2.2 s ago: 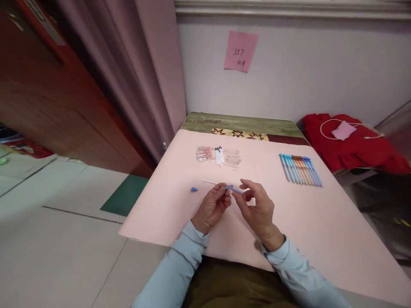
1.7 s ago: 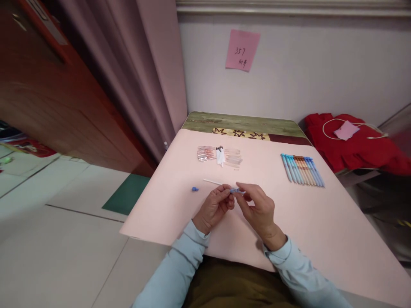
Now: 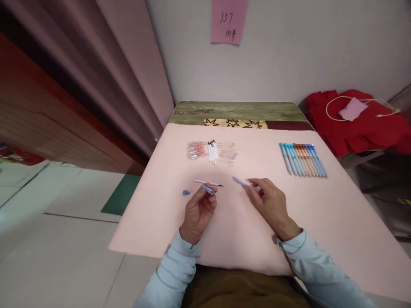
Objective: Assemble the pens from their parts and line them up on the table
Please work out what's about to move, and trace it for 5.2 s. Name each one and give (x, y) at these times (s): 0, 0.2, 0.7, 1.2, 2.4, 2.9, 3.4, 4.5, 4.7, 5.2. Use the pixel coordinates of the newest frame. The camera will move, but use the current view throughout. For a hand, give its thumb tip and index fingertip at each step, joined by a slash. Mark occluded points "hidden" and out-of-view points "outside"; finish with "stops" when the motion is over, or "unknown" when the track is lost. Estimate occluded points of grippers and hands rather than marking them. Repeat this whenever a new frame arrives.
short blue upper pen barrel: (207, 189) (209, 193) (208, 188) (208, 188) (209, 186) (220, 193) (243, 185) (251, 178) (246, 179) (245, 183)
tiny pen spring: hidden hidden hidden hidden (224, 184) (229, 193) hidden hidden (233, 193) hidden
left hand: (207, 189)/(208, 187) (209, 190)/(211, 189) (207, 185)/(211, 186) (205, 186)/(210, 186) (207, 184)/(210, 184) (218, 193)/(220, 192) (233, 193)/(234, 186) (232, 194)/(229, 188) (229, 194)/(225, 193) (243, 199)/(234, 189)
right hand: (249, 188)/(249, 182) (252, 175)/(252, 172) (233, 127)/(231, 129) (222, 130)/(223, 132) (231, 182)/(230, 183) (235, 195)/(232, 190) (250, 184)/(247, 183) (258, 179)/(260, 173) (247, 183)/(246, 179) (247, 182)/(247, 176)

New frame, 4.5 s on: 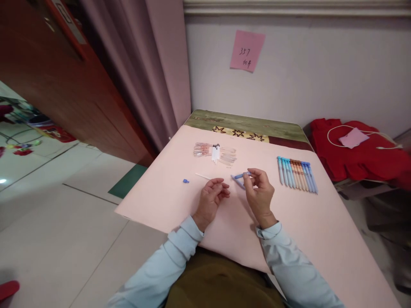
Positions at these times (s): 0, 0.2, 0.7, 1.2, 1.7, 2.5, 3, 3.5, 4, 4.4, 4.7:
short blue upper pen barrel: (241, 175) (238, 177) (235, 179) (227, 185) (224, 188) (218, 185) (220, 187) (240, 176) (234, 179) (235, 178) (232, 180)
left hand: (222, 185)/(222, 181) (220, 185)/(217, 185) (231, 191)/(226, 183) (229, 189)/(225, 187) (229, 191)/(224, 187) (220, 186)/(216, 185) stops
right hand: (246, 176)/(249, 172) (238, 180)/(238, 177) (237, 177)/(239, 174) (234, 180)/(234, 178) (227, 184)/(226, 187) (232, 181)/(232, 182) (230, 187)/(224, 179) (236, 180)/(237, 178) (232, 181)/(234, 183) stops

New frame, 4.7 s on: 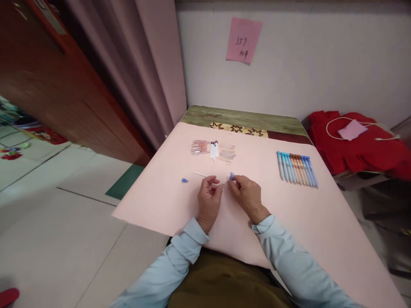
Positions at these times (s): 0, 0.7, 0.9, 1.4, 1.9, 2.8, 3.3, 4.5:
short blue upper pen barrel: (232, 178) (235, 175) (230, 179) (227, 180) (237, 174) (240, 172) (237, 174) (229, 176)
left hand: (221, 187)/(216, 179) (229, 188)/(225, 182) (228, 188)/(225, 184) (225, 187)/(224, 184) (228, 188)/(222, 180) (226, 186)/(220, 178) (214, 184)/(209, 175) (231, 180)/(229, 175)
right hand: (232, 179)/(233, 180) (232, 177)/(231, 180) (229, 181)/(227, 181) (233, 178)/(231, 176) (239, 173)/(240, 171) (243, 172)/(249, 169) (236, 177)/(235, 173) (234, 180)/(228, 175)

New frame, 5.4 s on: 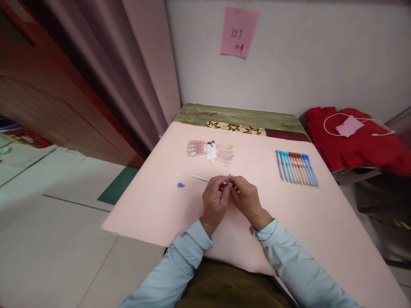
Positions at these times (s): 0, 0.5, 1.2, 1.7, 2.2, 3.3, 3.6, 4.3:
short blue upper pen barrel: (227, 181) (230, 180) (229, 185) (248, 170) (241, 179) (235, 182) (241, 178) (224, 182)
left hand: (228, 185)/(229, 178) (227, 184)/(225, 182) (227, 188)/(230, 183) (224, 184)/(216, 172) (215, 181)/(208, 171) (218, 181)/(215, 175) (228, 184)/(226, 178) (224, 185)/(223, 179)
right hand: (232, 185)/(226, 181) (239, 178)/(238, 171) (230, 188)/(226, 182) (244, 175)/(245, 172) (239, 181)/(238, 180) (232, 182)/(233, 183) (237, 180)/(238, 176) (233, 184)/(230, 180)

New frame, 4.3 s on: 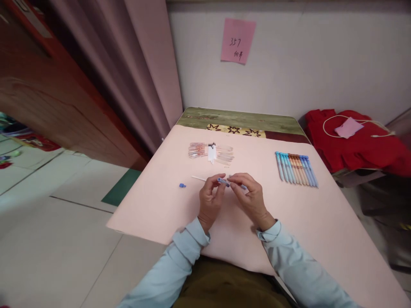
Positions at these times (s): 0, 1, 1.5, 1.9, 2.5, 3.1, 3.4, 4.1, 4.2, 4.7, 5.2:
short blue upper pen barrel: (223, 182) (207, 174) (212, 176) (214, 177) (218, 181) (203, 174) (209, 175) (211, 182) (211, 187) (214, 189) (218, 191)
tiny pen spring: hidden (222, 185) (227, 180) (226, 182) (224, 182) (222, 182) (221, 182) (217, 190) (216, 192) hidden hidden
left hand: (224, 185)/(223, 179) (204, 173)/(207, 174) (214, 176)/(215, 177) (219, 178)/(218, 178) (220, 181)/(221, 182) (202, 175)/(204, 173) (206, 175)/(209, 174) (210, 182)/(209, 183) (210, 186)/(210, 187) (214, 189)/(214, 188) (220, 192)/(221, 190)
right hand: (233, 184)/(229, 180) (233, 181)/(231, 181) (231, 179)/(231, 182) (228, 185)/(229, 188) (227, 183)/(233, 188) (239, 176)/(237, 176) (227, 182)/(224, 181) (228, 183)/(231, 182) (226, 185)/(229, 185) (218, 191)/(218, 189) (223, 192)/(224, 188)

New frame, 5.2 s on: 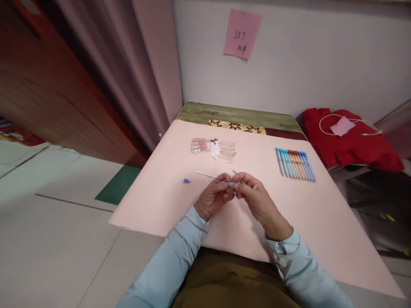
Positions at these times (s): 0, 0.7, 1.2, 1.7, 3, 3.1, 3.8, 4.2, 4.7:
short blue upper pen barrel: (227, 184) (214, 171) (223, 178) (216, 178) (207, 169) (207, 170) (206, 169) (206, 169) (210, 170)
long pale blue lower pen barrel: (235, 172) (235, 172) (235, 172) (235, 172) (255, 173) (253, 175) (254, 177) (251, 177) (235, 180)
white ink refill: (207, 175) (207, 175) (207, 175) (205, 175) (226, 172) (226, 172) (224, 173) stops
left hand: (229, 185)/(229, 183) (215, 172)/(215, 170) (224, 179)/(226, 177) (220, 178)/(222, 178) (208, 170)/(209, 168) (208, 170)/(209, 167) (206, 170)/(207, 167) (207, 170)/(208, 167) (212, 170)/(214, 170)
right hand: (233, 184)/(233, 182) (247, 179)/(248, 177) (239, 177)/(236, 175) (218, 176)/(219, 179) (254, 172)/(254, 170) (251, 174)/(256, 169) (251, 177)/(258, 178) (248, 178)/(255, 179) (236, 184)/(237, 179)

